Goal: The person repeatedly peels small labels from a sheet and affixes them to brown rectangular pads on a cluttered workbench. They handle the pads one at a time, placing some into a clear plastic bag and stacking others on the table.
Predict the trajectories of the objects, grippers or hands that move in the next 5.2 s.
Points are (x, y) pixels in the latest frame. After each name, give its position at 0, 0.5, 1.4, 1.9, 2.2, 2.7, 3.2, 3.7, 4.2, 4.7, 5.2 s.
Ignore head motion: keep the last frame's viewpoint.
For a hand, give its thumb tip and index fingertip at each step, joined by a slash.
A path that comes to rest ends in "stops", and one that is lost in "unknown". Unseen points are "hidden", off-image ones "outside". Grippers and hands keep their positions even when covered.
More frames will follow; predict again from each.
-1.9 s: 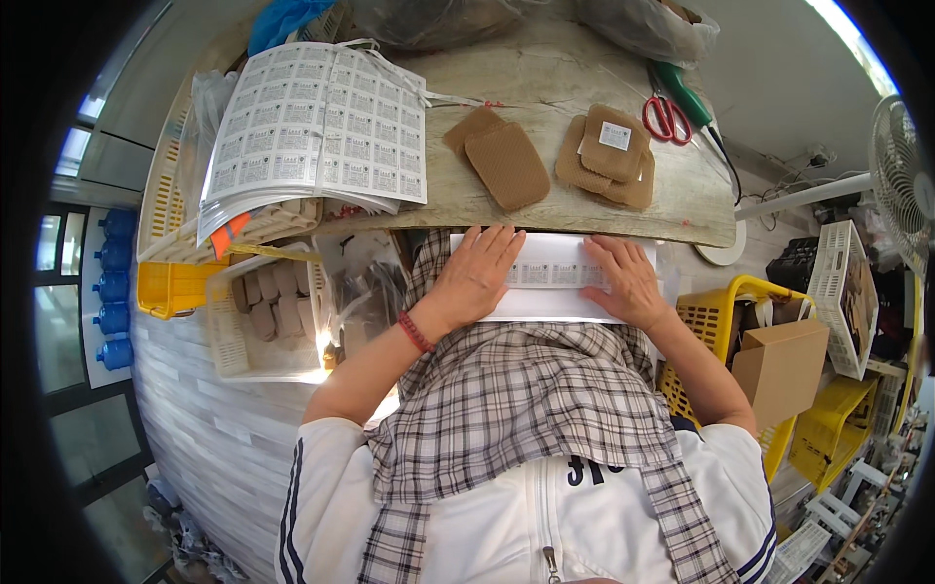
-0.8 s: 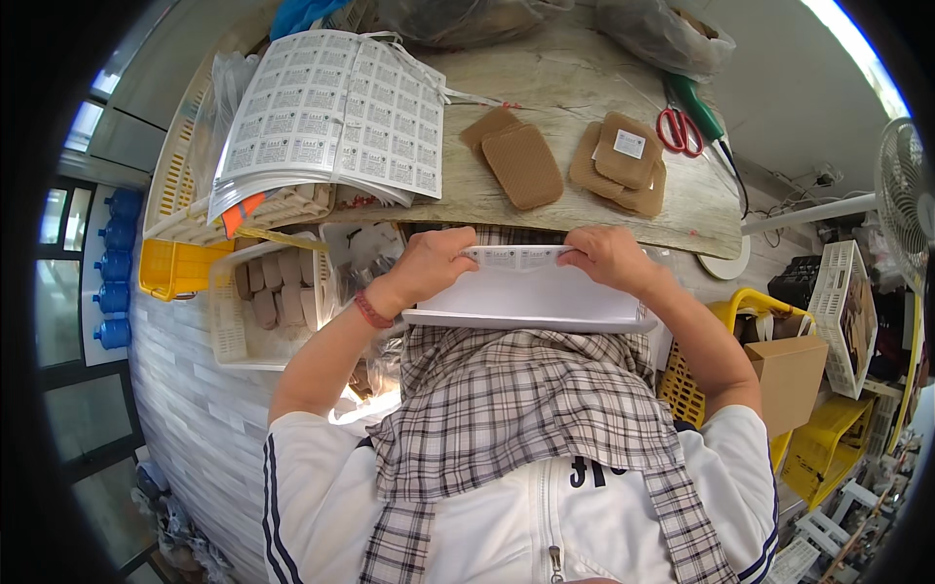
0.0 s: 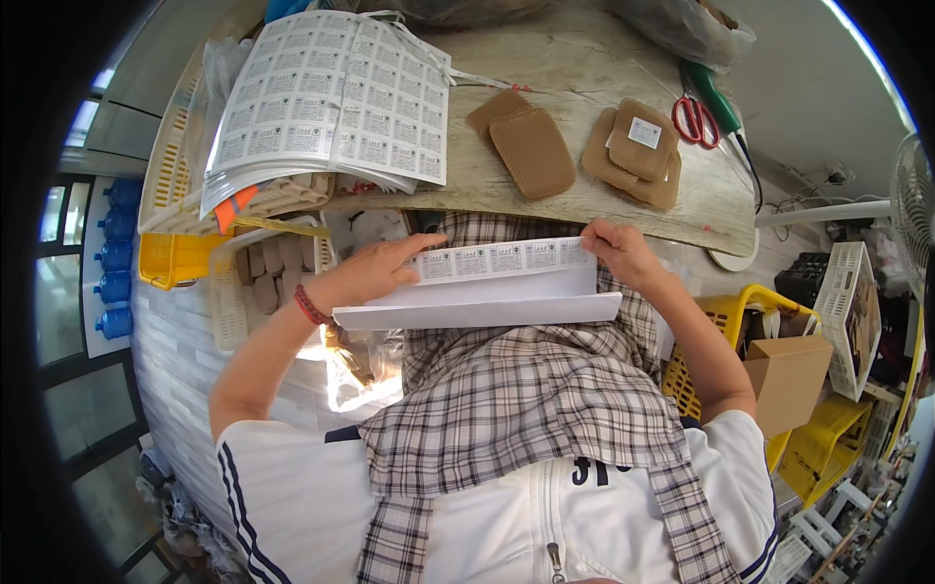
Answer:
folded white label sheet: (489, 285) (467, 283) (459, 281) (454, 272) (460, 275) (459, 276) (463, 276) (463, 277) (464, 277) (464, 281) (462, 265)
small white printed label: (571, 253) (555, 252) (547, 239) (546, 237) (545, 238) (548, 245) (551, 242) (551, 245) (556, 243) (554, 246) (576, 163)
left hand: (422, 273)/(434, 251) (472, 255)/(487, 240) (522, 235)/(522, 229) (523, 230)/(523, 224) (522, 230)/(523, 227) (536, 237)/(533, 233) (536, 232)/(528, 236) (536, 232)/(531, 236) (538, 231)/(531, 235) (521, 235)/(519, 235) (522, 224)/(519, 225)
right hand: (584, 245)/(586, 247) (566, 244)/(568, 241) (572, 235)/(564, 224) (571, 233)/(562, 220) (567, 233)/(560, 225) (553, 241)/(561, 236) (564, 238)/(559, 220) (582, 247)/(561, 223) (570, 243)/(574, 218) (571, 238)/(574, 234) (590, 154)/(591, 155)

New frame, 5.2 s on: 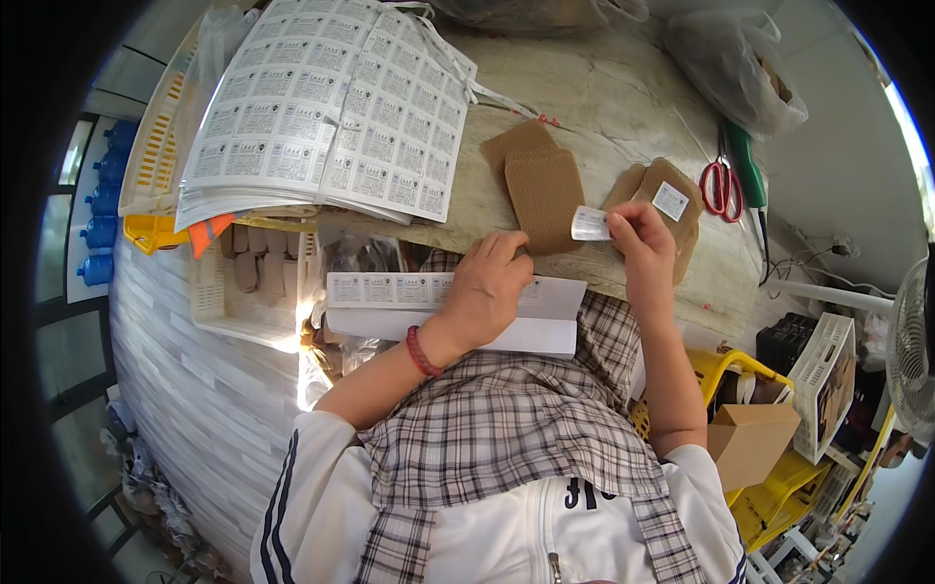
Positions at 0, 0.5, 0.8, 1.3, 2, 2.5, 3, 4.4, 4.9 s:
folded white label sheet: (451, 311) (448, 298) (448, 296) (450, 293) (449, 292) (448, 291) (439, 296) (447, 314) (448, 318)
brown rectangular pad: (545, 201) (545, 201) (545, 201) (549, 204) (550, 205) (553, 203) (551, 221) (656, 205) (656, 205)
small white printed label: (592, 223) (559, 200) (557, 201) (556, 202) (552, 201) (556, 199) (553, 217) (659, 201) (659, 201)
left hand: (522, 277)/(518, 277) (530, 266)/(525, 266) (529, 265)/(526, 265) (530, 263)/(525, 263) (528, 265)/(530, 262) (527, 262)/(528, 262) (520, 275)/(511, 279) (525, 276)/(523, 274) (504, 283)/(502, 281)
right hand: (610, 217)/(610, 218) (570, 186)/(571, 189) (569, 186)/(571, 189) (567, 186)/(570, 184) (564, 184)/(568, 156) (575, 189)/(590, 172) (579, 217)/(587, 207) (548, 291)/(546, 283) (552, 301)/(554, 298)

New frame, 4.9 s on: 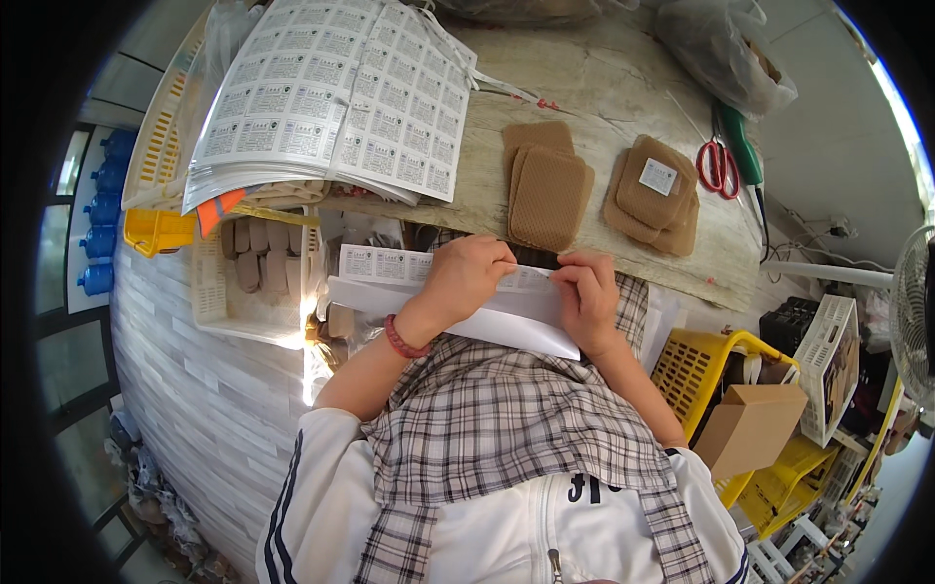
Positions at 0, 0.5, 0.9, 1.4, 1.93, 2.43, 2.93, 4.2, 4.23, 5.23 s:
folded white label sheet: (456, 298) (460, 279) (461, 265) (462, 263) (462, 265) (461, 267) (460, 271) (464, 275) (464, 275) (491, 295)
brown rectangular pad: (549, 200) (549, 200) (549, 200) (549, 200) (549, 200) (553, 200) (550, 201) (550, 201) (551, 201) (667, 187)
small white printed label: (535, 277) (600, 222) (560, 196) (561, 196) (556, 200) (554, 201) (550, 197) (552, 194) (552, 194) (672, 183)
left hand: (510, 261)/(508, 259) (512, 259)/(508, 259) (528, 247)/(525, 242) (530, 243)/(524, 244) (530, 247)/(531, 242) (529, 245)/(529, 241) (527, 248)/(532, 241) (530, 248)/(526, 246) (530, 248)/(525, 246) (518, 252)/(515, 250)
right hand: (558, 278)/(560, 274) (618, 225)/(615, 225) (578, 189)/(579, 192) (575, 191)/(578, 194) (575, 194)/(579, 193) (579, 193)/(587, 176) (562, 214)/(551, 188) (585, 179)/(592, 173) (589, 178)/(595, 173) (567, 260)/(562, 251)

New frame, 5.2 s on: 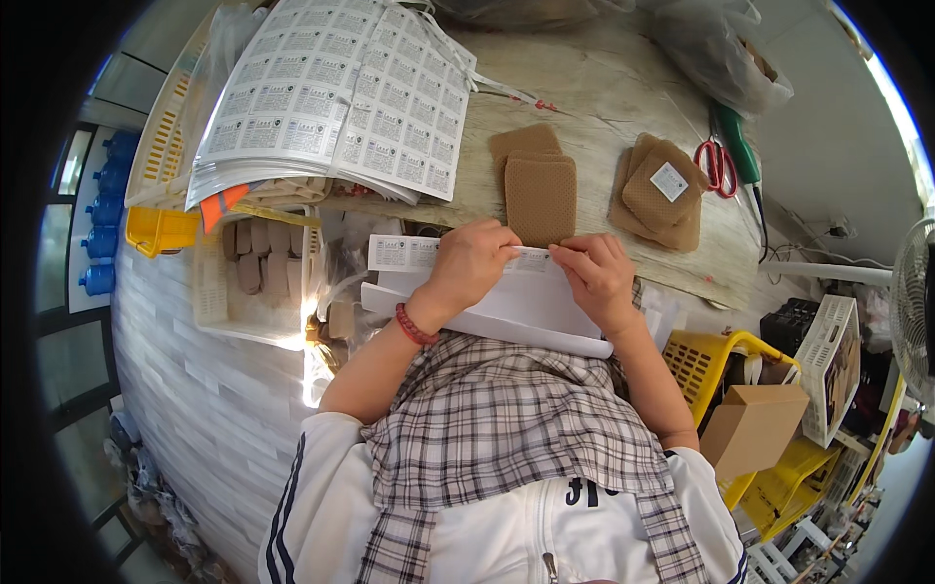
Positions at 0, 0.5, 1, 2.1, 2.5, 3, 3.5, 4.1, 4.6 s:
folded white label sheet: (489, 293) (487, 295) (487, 294) (488, 285) (490, 284) (487, 286) (490, 278) (517, 282) (518, 299)
brown rectangular pad: (541, 200) (541, 200) (541, 200) (541, 200) (541, 200) (541, 201) (542, 203) (661, 183) (661, 183)
small white printed label: (532, 261) (531, 263) (579, 287) (547, 199) (545, 202) (542, 198) (543, 197) (666, 180) (665, 181)
left hand: (516, 251)/(513, 249) (516, 251)/(513, 251) (507, 253)/(504, 251) (522, 249)/(520, 248) (522, 249)/(523, 246) (520, 250)/(524, 246) (526, 247)/(521, 244) (543, 245)/(539, 241) (507, 255)/(507, 249)
right hand: (565, 258)/(559, 249) (559, 271)/(556, 261) (584, 266)/(587, 264) (562, 190)/(565, 190) (561, 188)/(565, 187) (559, 188)/(565, 162) (567, 178)/(573, 174) (679, 185)/(692, 160) (559, 264)/(555, 253)

